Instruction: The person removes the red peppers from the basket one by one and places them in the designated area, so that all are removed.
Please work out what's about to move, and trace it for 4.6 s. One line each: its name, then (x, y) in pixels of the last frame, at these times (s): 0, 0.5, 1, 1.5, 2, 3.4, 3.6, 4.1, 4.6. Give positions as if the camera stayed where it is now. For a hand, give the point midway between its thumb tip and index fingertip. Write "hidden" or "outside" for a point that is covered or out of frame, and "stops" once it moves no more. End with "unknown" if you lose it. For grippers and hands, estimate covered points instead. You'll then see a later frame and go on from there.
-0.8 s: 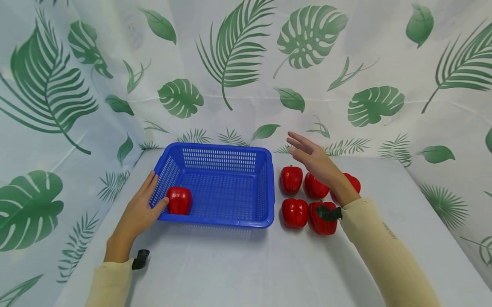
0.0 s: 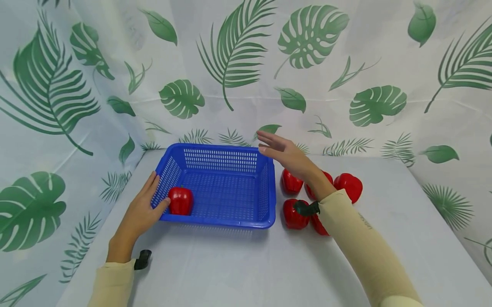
right hand: (267, 140) (247, 145) (224, 150) (204, 162) (191, 176) (187, 194) (186, 193) (186, 192) (193, 187)

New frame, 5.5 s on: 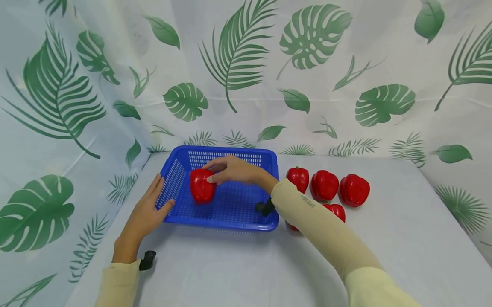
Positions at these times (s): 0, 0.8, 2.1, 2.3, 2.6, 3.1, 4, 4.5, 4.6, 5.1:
red bell pepper: (202, 186) (220, 177) (257, 171) (262, 171) (269, 173) (282, 175) (312, 181) (334, 187) (338, 189) (360, 201)
right hand: (214, 176) (233, 167) (271, 161) (277, 162) (284, 164) (297, 166) (327, 174) (350, 179) (354, 181) (378, 192)

